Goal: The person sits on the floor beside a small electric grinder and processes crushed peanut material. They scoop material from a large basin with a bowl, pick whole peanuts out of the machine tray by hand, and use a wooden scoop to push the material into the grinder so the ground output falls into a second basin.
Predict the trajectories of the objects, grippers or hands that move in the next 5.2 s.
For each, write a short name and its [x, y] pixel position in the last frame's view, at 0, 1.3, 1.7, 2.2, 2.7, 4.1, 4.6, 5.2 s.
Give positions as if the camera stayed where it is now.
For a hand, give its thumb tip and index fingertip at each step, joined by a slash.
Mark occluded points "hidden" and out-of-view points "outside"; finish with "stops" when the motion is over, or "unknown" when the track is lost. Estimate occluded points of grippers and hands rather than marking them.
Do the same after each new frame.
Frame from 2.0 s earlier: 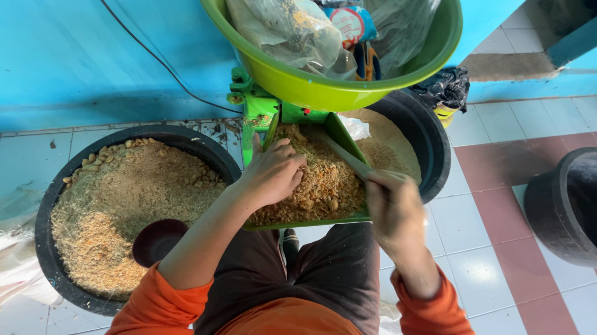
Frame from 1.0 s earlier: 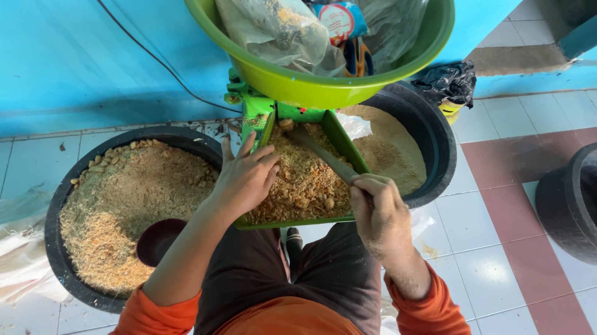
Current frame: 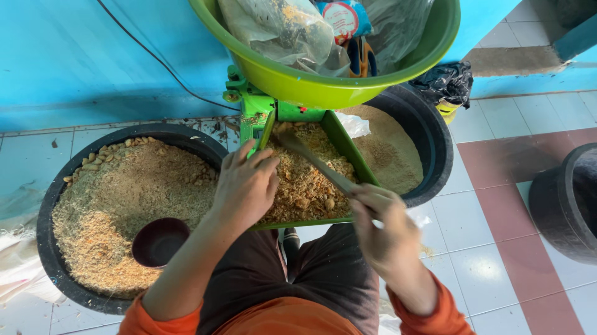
long wooden spatula: [324, 168] [332, 160] [363, 161] [430, 176] [383, 172] [361, 151] [371, 181] [362, 175]
left hand: [273, 175]/[273, 159] [271, 181]/[269, 168] [271, 198]/[268, 176] [299, 211]/[290, 178] [337, 250]/[329, 188] [311, 242]/[316, 214] [311, 242]/[315, 213] [331, 254]/[327, 201]
right hand: [354, 202]/[367, 197] [345, 194]/[355, 189] [423, 183]/[429, 184] [533, 222]/[520, 229] [420, 182]/[418, 188] [379, 150]/[376, 153] [394, 185]/[397, 184] [376, 181]/[378, 179]

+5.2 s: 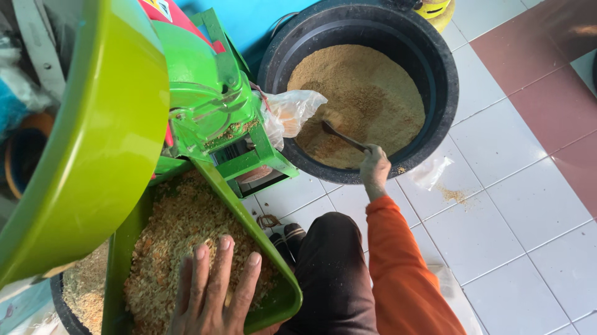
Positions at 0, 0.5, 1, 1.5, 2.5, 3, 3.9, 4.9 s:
long wooden spatula: [348, 140] [316, 159] [312, 156] [342, 149] [333, 223] [245, 221] [234, 206] [246, 229]
left hand: [283, 313]/[255, 255] [287, 300]/[256, 241] [285, 292]/[255, 233] [287, 288]/[256, 230] [244, 260]/[218, 217] [225, 246]/[219, 241] [231, 245]/[223, 240] [222, 244]/[226, 229]
right hand: [366, 143]/[368, 139] [336, 167]/[331, 169] [330, 166]/[323, 169] [356, 167]/[355, 166] [416, 276]/[419, 269] [293, 260]/[285, 248] [273, 243]/[265, 228] [307, 279]/[303, 267]

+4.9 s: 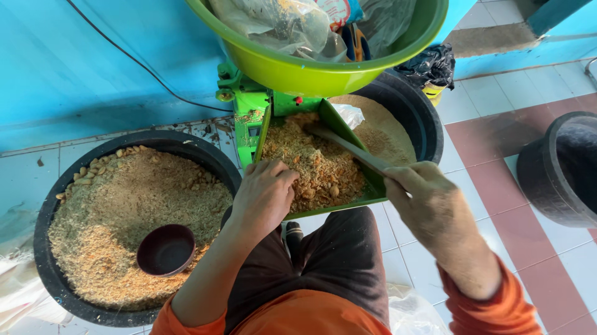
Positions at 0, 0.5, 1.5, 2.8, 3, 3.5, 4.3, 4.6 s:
long wooden spatula: [356, 152] [339, 145] [376, 177] [357, 159] [333, 144] [338, 161] [326, 140] [382, 166]
left hand: [288, 188]/[294, 177] [288, 191]/[293, 181] [278, 120]/[283, 123] [286, 123]/[287, 117] [279, 119]/[278, 114] [203, 95]/[203, 97] [280, 173]/[277, 159] [304, 182]/[302, 167]
right hand: [393, 189]/[395, 179] [364, 180]/[367, 170] [413, 221]/[417, 206] [383, 193]/[386, 184] [348, 174]/[351, 165] [374, 200]/[376, 186] [343, 175]/[345, 164] [432, 210]/[431, 194]

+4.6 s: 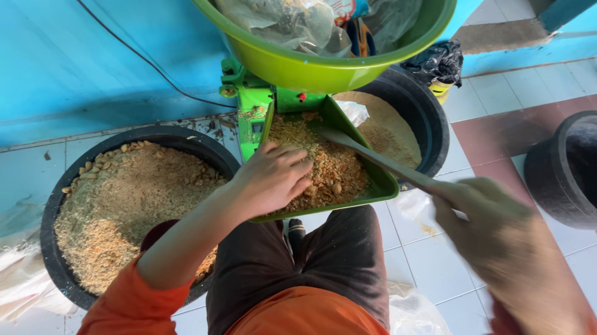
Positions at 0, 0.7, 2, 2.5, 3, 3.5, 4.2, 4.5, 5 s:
long wooden spatula: [386, 164] [399, 174] [382, 142] [412, 167] [340, 142] [341, 156] [359, 164] [346, 148] [342, 147]
left hand: [307, 180]/[305, 164] [309, 178]/[302, 179] [343, 163]/[338, 162] [324, 150]/[325, 150] [189, 111]/[189, 127] [213, 84]/[204, 76] [288, 155]/[284, 145] [283, 160]/[280, 147] [279, 164]/[274, 157]
right hand: [437, 209]/[436, 194] [436, 210]/[430, 185] [427, 161]/[414, 151] [455, 201]/[447, 177] [360, 172]/[360, 159] [362, 191]/[364, 173] [396, 212]/[395, 195] [369, 185]/[372, 169] [361, 177]/[361, 164]

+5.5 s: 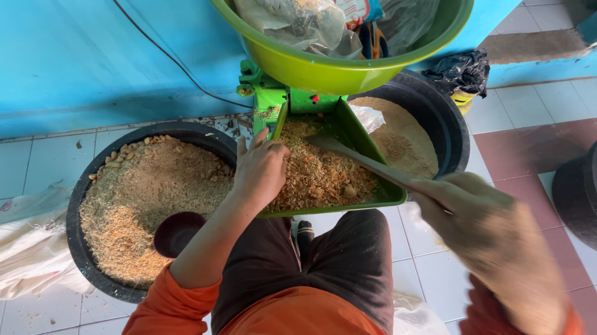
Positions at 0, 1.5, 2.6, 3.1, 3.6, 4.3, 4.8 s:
long wooden spatula: [373, 166] [370, 169] [374, 155] [366, 150] [349, 171] [342, 156] [411, 178]
left hand: [280, 162]/[283, 154] [294, 165]/[292, 153] [304, 160]/[299, 146] [302, 171]/[291, 171] [295, 180]/[291, 175] [298, 179]/[292, 175] [330, 186]/[316, 166]
right hand: [425, 216]/[425, 194] [396, 210]/[401, 199] [423, 196]/[424, 186] [394, 183]/[397, 174] [403, 207]/[400, 193] [361, 188]/[362, 177] [474, 227]/[472, 210]

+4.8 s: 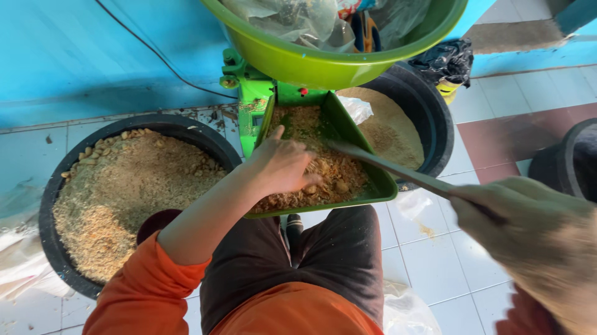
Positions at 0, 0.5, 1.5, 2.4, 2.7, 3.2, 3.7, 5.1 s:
long wooden spatula: [401, 171] [379, 163] [379, 172] [364, 159] [370, 170] [345, 154] [346, 141] [387, 165]
left hand: [319, 180]/[305, 159] [299, 165]/[295, 166] [286, 122]/[293, 112] [292, 131]/[290, 136] [288, 129]/[290, 137] [281, 141]/[283, 140] [293, 216]/[292, 212] [311, 196]/[310, 187]
right hand: [462, 219]/[461, 203] [403, 188]/[406, 173] [410, 211]/[417, 196] [396, 200]/[398, 186] [404, 213]/[405, 198] [368, 186]/[373, 177] [367, 172]/[368, 163] [450, 218]/[440, 200]

